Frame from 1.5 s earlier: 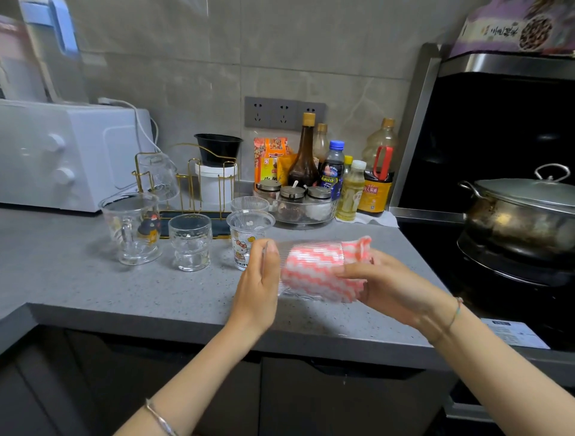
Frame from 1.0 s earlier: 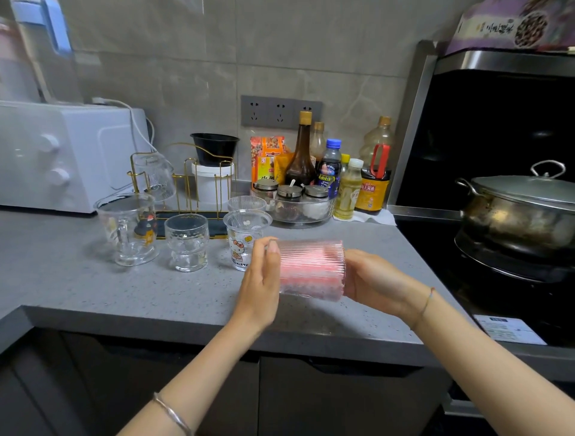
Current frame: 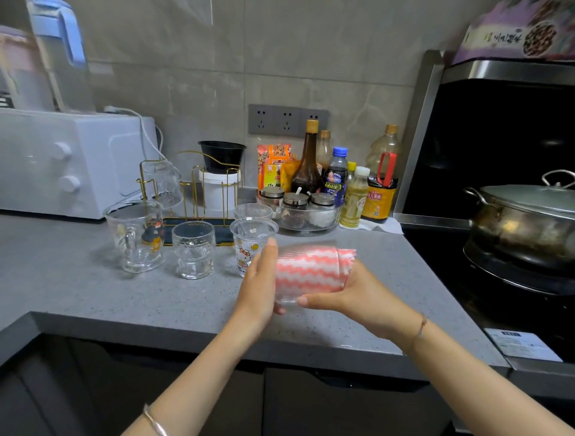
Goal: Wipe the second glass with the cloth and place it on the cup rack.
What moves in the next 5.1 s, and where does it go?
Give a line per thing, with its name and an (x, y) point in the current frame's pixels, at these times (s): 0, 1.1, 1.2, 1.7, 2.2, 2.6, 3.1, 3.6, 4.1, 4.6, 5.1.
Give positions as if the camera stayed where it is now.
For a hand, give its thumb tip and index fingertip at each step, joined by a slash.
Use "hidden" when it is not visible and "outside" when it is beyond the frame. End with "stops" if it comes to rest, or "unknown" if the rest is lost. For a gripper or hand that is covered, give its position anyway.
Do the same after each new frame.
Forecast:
clear ribbed glass: (305, 272) (319, 277) (319, 277) (313, 267) (320, 275) (316, 271) (318, 274) (312, 267) (321, 271) (310, 262) (319, 265)
pink and white striped cloth: (314, 271) (328, 272) (326, 274) (326, 265) (329, 265) (327, 265) (326, 267) (323, 262) (327, 267) (323, 261) (324, 262)
left hand: (270, 235)/(279, 233) (297, 251)/(303, 251) (298, 255)/(303, 243) (277, 227)/(296, 247) (298, 254)/(305, 241) (281, 232)/(306, 258) (297, 258)/(300, 239) (285, 231)/(301, 246) (299, 257)/(302, 231) (290, 225)/(280, 225) (302, 254)/(299, 227)
right hand: (298, 300)/(289, 264) (308, 280)/(295, 259) (313, 265)/(297, 256) (302, 283)/(300, 257) (314, 279)/(300, 256) (307, 285)/(304, 260) (316, 277)/(299, 257) (299, 285)/(298, 255) (313, 274)/(301, 252) (303, 281)/(298, 249) (314, 269)/(296, 247)

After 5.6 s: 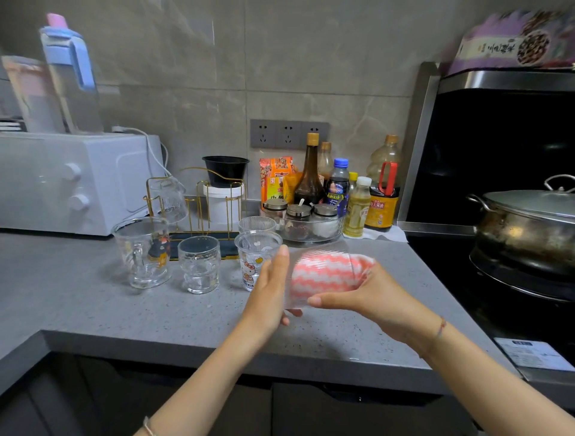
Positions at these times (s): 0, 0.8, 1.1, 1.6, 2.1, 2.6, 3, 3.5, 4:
left hand: (282, 244)/(292, 244) (292, 245)/(301, 241) (305, 258)/(302, 250) (310, 262)/(307, 238) (306, 263)/(305, 259) (297, 244)/(305, 254) (281, 243)/(311, 268) (317, 268)/(306, 251) (298, 248)/(295, 236)
right hand: (310, 303)/(305, 265) (312, 287)/(307, 261) (312, 302)/(301, 262) (325, 285)/(304, 264) (323, 282)/(309, 270) (316, 287)/(304, 269) (321, 291)/(308, 267) (320, 273)/(302, 268) (312, 281)/(314, 256)

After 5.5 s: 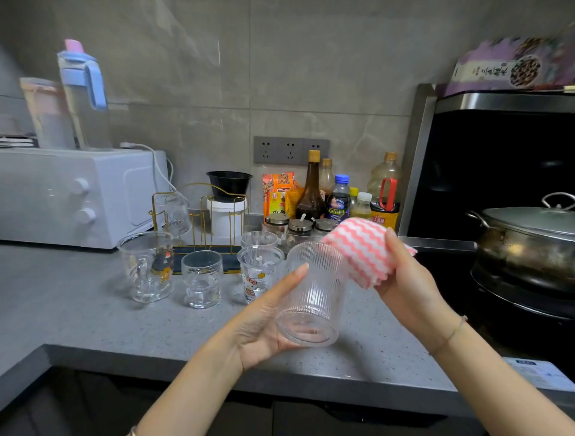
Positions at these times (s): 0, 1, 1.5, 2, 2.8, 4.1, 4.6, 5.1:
clear ribbed glass: (314, 293) (299, 264) (293, 251) (305, 284) (303, 314) (313, 279) (317, 281) (316, 285)
pink and white striped cloth: (364, 249) (328, 262) (308, 269) (335, 280) (329, 278) (345, 255) (349, 256) (348, 252)

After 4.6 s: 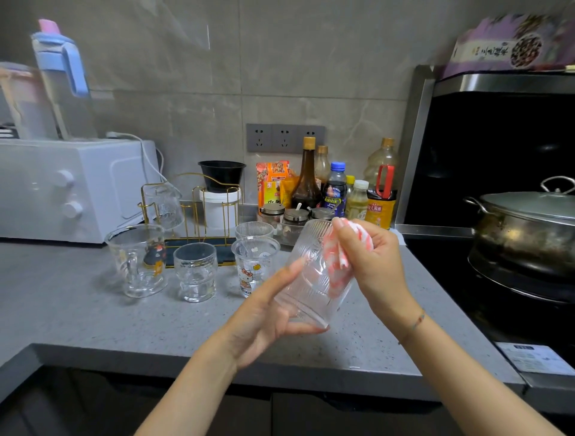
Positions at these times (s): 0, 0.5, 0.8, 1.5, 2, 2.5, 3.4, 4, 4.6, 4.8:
clear ribbed glass: (314, 272) (313, 276) (315, 270) (313, 265) (308, 266) (315, 268) (326, 271) (312, 275) (293, 279) (295, 275)
pink and white striped cloth: (348, 245) (347, 241) (350, 237) (350, 237) (343, 240) (352, 245) (358, 241) (357, 240) (337, 312) (340, 308)
left hand: (318, 271)/(328, 260) (326, 278)/(333, 259) (312, 261)/(329, 253) (304, 255)/(340, 259) (342, 293)/(312, 228) (305, 250)/(333, 254) (331, 264)/(333, 254) (302, 258)/(338, 266) (270, 258)/(311, 271) (272, 254)/(312, 269)
right hand: (333, 217)/(330, 246) (330, 216)/(331, 251) (338, 210)/(333, 242) (344, 207)/(336, 241) (321, 217)/(328, 255) (341, 211)/(331, 241) (344, 215)/(342, 248) (348, 221)/(328, 229) (337, 292)/(338, 296) (340, 276)/(340, 266)

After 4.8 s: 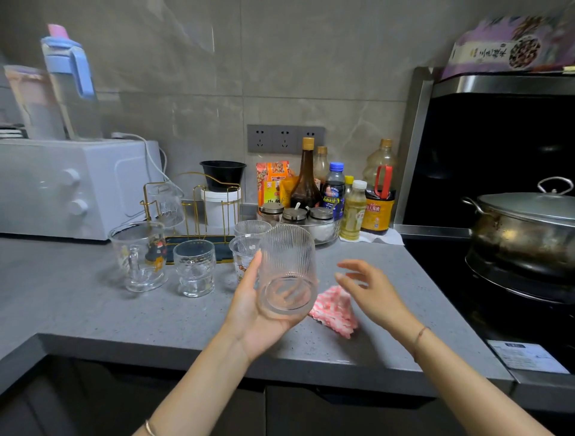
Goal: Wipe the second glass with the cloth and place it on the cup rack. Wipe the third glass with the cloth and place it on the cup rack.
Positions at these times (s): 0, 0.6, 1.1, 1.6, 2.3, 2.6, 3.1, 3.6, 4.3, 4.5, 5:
clear ribbed glass: (287, 271) (237, 214) (193, 163) (198, 137) (197, 179) (196, 196) (198, 205) stops
left hand: (265, 250)/(304, 265) (213, 202)/(256, 219) (172, 161)/(221, 205) (170, 180)/(164, 172) (173, 180)/(167, 173) (173, 180)/(166, 173) (173, 179)/(167, 173) (174, 180)/(167, 174) (202, 189)/(193, 174) (218, 206)/(212, 200) (223, 222)/(222, 241)
right hand: (333, 273)/(334, 264) (230, 237)/(242, 178) (193, 160)/(201, 136) (189, 122)/(212, 117) (188, 165)/(206, 167) (188, 184)/(202, 185) (190, 193)/(201, 194) (189, 186)/(201, 192) (227, 182)/(242, 185) (240, 207)/(253, 214) (233, 230)/(252, 223)

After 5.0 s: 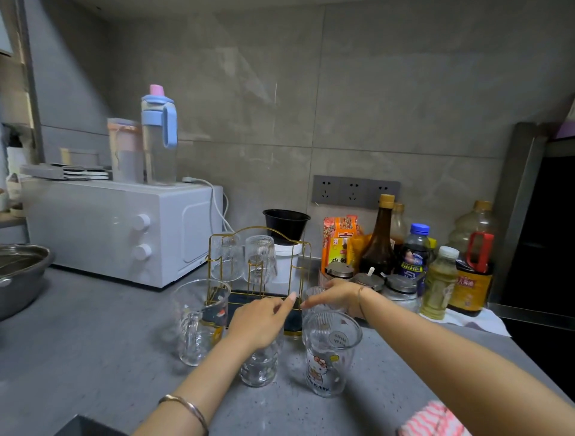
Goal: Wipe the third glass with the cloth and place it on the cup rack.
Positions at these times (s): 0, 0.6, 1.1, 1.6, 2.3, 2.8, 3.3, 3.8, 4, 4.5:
pink and white striped cloth: (433, 423) (433, 423) (433, 423) (422, 432) (474, 403) (449, 339) (456, 398) (457, 371) (452, 393) (464, 364)
clear ribbed glass: (323, 312) (380, 282) (391, 352) (390, 396) (408, 400) (436, 400) (423, 348) (429, 358) (436, 354) (432, 373)
left hand: (295, 292)/(289, 312) (375, 298)/(339, 255) (442, 399)/(386, 350) outside/(393, 390) (455, 420)/(407, 389) (443, 377)/(452, 379) (417, 328)/(425, 334) (418, 343)/(432, 327) (423, 342)/(463, 351) (424, 343)/(469, 346)
right hand: (303, 300)/(321, 289) (363, 252)/(373, 249) (450, 334)/(434, 340) outside/(422, 420) (513, 402)/(480, 394) (481, 360)/(447, 320) outside/(447, 394) outside/(447, 371) outside/(432, 397) outside/(452, 362)

